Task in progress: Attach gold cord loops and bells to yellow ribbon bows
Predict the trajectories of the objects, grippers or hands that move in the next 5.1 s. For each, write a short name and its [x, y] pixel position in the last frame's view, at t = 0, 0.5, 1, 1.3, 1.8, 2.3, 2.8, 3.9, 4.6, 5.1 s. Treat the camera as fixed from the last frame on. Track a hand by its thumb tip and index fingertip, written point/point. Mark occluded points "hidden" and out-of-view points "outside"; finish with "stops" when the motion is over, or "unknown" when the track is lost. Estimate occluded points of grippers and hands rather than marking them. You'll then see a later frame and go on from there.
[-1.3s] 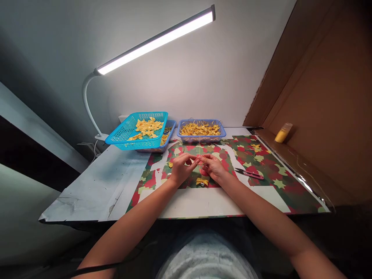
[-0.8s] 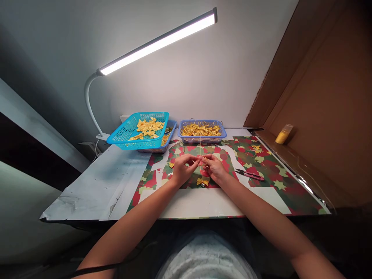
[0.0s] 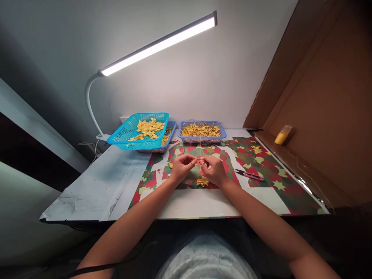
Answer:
yellow ribbon bow with bell: [203, 182] [203, 182] [203, 182] [205, 180] [206, 182] [204, 179] [206, 177] [202, 178] [198, 170] [197, 168]
needle with gold cord: [199, 160] [200, 163] [200, 167] [201, 174] [202, 175] [203, 174] [204, 172] [202, 171] [230, 145] [274, 120]
left hand: [199, 160]/[196, 162] [202, 164]/[199, 165] [201, 171]/[199, 170] [201, 183]/[199, 181] [200, 184]/[200, 186] [206, 178]/[202, 177] [211, 181]/[202, 181] [207, 180]/[201, 183] [200, 171]/[195, 174] [199, 169]/[194, 173]
right hand: [201, 162]/[201, 167] [201, 164]/[206, 171] [203, 170]/[211, 174] [207, 178]/[212, 185] [209, 180]/[211, 186] [207, 180]/[210, 187] [207, 178]/[211, 184] [204, 173]/[206, 181] [234, 139]/[232, 142] [271, 120]/[267, 127]

